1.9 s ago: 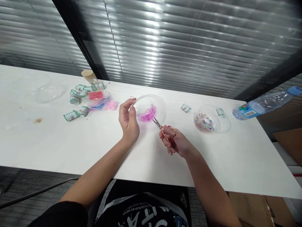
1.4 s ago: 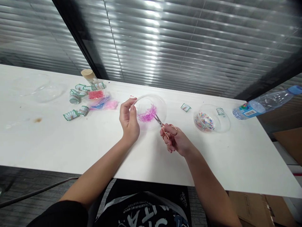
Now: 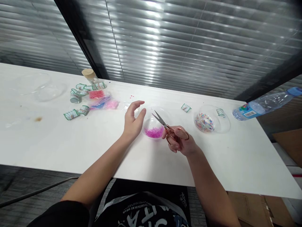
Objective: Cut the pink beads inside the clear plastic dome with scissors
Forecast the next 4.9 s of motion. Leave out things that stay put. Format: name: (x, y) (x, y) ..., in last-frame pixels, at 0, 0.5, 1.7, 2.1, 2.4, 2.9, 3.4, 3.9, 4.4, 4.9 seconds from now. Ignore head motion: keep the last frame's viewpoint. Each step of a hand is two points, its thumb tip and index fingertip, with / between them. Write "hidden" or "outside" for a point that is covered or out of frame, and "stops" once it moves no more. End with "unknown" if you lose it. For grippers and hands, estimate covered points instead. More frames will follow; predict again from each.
rose-gold scissors: (167, 127) (167, 128) (167, 134) (169, 127) (161, 128) (160, 129) (160, 129) (161, 129) (161, 129) (160, 132)
left hand: (145, 110)/(144, 104) (152, 116)/(154, 116) (152, 126)/(153, 125) (148, 115)/(147, 113) (151, 115)/(151, 113) (152, 114)/(152, 115) (153, 115)/(152, 115) (153, 115)/(153, 115) (153, 115)/(152, 115) (150, 114)/(151, 120)
right hand: (173, 129)/(164, 138) (174, 131)/(165, 141) (175, 137)/(164, 146) (173, 133)/(165, 137) (160, 138)/(159, 137) (156, 140)/(156, 137) (156, 139)/(156, 137) (156, 141)/(157, 138) (154, 140)/(159, 140) (153, 139)/(159, 142)

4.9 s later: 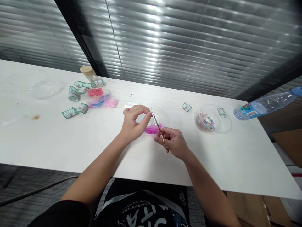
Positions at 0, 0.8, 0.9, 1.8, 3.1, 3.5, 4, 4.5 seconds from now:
left hand: (151, 113)/(151, 119) (150, 115)/(150, 121) (150, 115)/(150, 121) (152, 113)/(153, 122) (153, 114)/(152, 122) (152, 118)/(148, 107) stops
right hand: (153, 139)/(160, 141) (153, 136)/(160, 145) (153, 136)/(159, 144) (151, 144)/(160, 143) (152, 141)/(161, 144) (153, 143)/(159, 145) (153, 147)/(159, 146) (153, 148)/(159, 147)

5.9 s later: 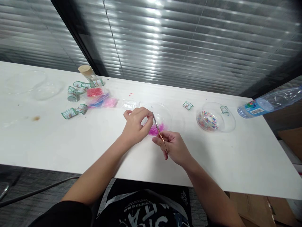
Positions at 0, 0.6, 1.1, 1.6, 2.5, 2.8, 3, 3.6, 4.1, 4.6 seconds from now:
rose-gold scissors: (159, 132) (159, 133) (161, 129) (168, 125) (167, 125) (168, 124) (168, 124) (167, 123) (173, 113) (167, 87)
left hand: (150, 118)/(151, 122) (150, 118)/(151, 122) (148, 117)/(149, 121) (146, 114)/(145, 120) (144, 112)/(141, 103) (149, 120)/(152, 121) (145, 120)/(148, 123) (143, 119)/(145, 123) (146, 112)/(148, 117) (147, 110)/(147, 115)
right hand: (152, 139)/(161, 146) (152, 140)/(161, 147) (153, 137)/(162, 145) (160, 132)/(163, 136) (161, 130)/(161, 135) (162, 128)/(163, 133) (162, 127)/(163, 133) (161, 126)/(161, 129) (167, 116)/(165, 120) (158, 93)/(161, 99)

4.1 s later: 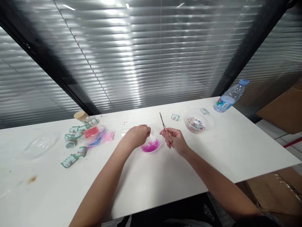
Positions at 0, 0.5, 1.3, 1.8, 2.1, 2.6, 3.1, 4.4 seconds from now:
rose-gold scissors: (165, 129) (153, 111) (165, 118) (165, 119) (165, 119) (165, 118) (165, 119) (150, 142)
left hand: (143, 135)/(147, 138) (144, 133)/(145, 137) (137, 136)/(141, 140) (142, 135)/(143, 138) (140, 139)/(141, 141) (136, 140)/(140, 143) (143, 129)/(145, 132) (140, 136)/(142, 140)
right hand: (161, 132)/(161, 136) (149, 117)/(152, 121) (161, 121)/(161, 124) (161, 120)/(161, 123) (161, 120)/(162, 124) (161, 121)/(162, 124) (161, 122)/(162, 124) (146, 149)/(153, 141)

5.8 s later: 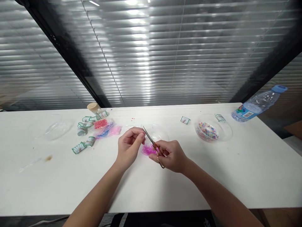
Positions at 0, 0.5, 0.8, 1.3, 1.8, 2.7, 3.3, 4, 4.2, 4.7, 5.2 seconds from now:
rose-gold scissors: (155, 145) (155, 146) (157, 146) (158, 147) (158, 147) (158, 148) (167, 130) (173, 128) stops
left hand: (143, 134)/(144, 136) (144, 134)/(144, 138) (144, 133)/(144, 134) (146, 136)/(146, 137) (147, 138)/(148, 139) (146, 137)/(147, 139) (136, 127)/(136, 128) (145, 131)/(147, 131) (145, 130)/(147, 130) (146, 130)/(147, 131) (141, 125)/(141, 126)
right hand: (150, 157)/(157, 155) (149, 160)/(158, 158) (150, 157)/(158, 157) (153, 157)/(164, 158) (152, 155)/(164, 159) (151, 155)/(163, 159) (162, 137)/(168, 142) (174, 136)/(175, 138) (173, 136)/(174, 139) (172, 136)/(175, 140) (170, 135)/(175, 140)

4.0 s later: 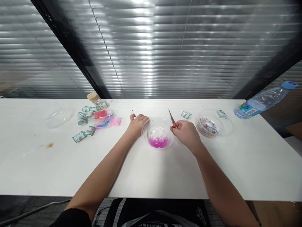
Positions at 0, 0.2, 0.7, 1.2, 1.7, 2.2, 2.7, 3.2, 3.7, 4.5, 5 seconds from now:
rose-gold scissors: (173, 122) (172, 122) (171, 122) (172, 122) (172, 122) (172, 122) (172, 122) (171, 122) (158, 132) (156, 138) (156, 139)
left hand: (145, 123)/(147, 123) (145, 122)/(147, 123) (145, 122)/(147, 124) (140, 117)/(141, 118) (145, 124)/(144, 124) (144, 124)/(144, 124) (141, 124)/(143, 124) (142, 124)/(143, 124) (143, 128)/(144, 127) (144, 129)/(143, 130) (144, 131)/(140, 120)
right hand: (173, 129)/(174, 132) (172, 129)/(174, 132) (171, 130)/(174, 133) (169, 128)/(174, 133) (168, 127)/(173, 133) (169, 127)/(173, 132) (169, 127)/(174, 133) (167, 126)/(172, 132) (155, 141)/(160, 135) (151, 149)/(159, 145) (153, 155)/(164, 152)

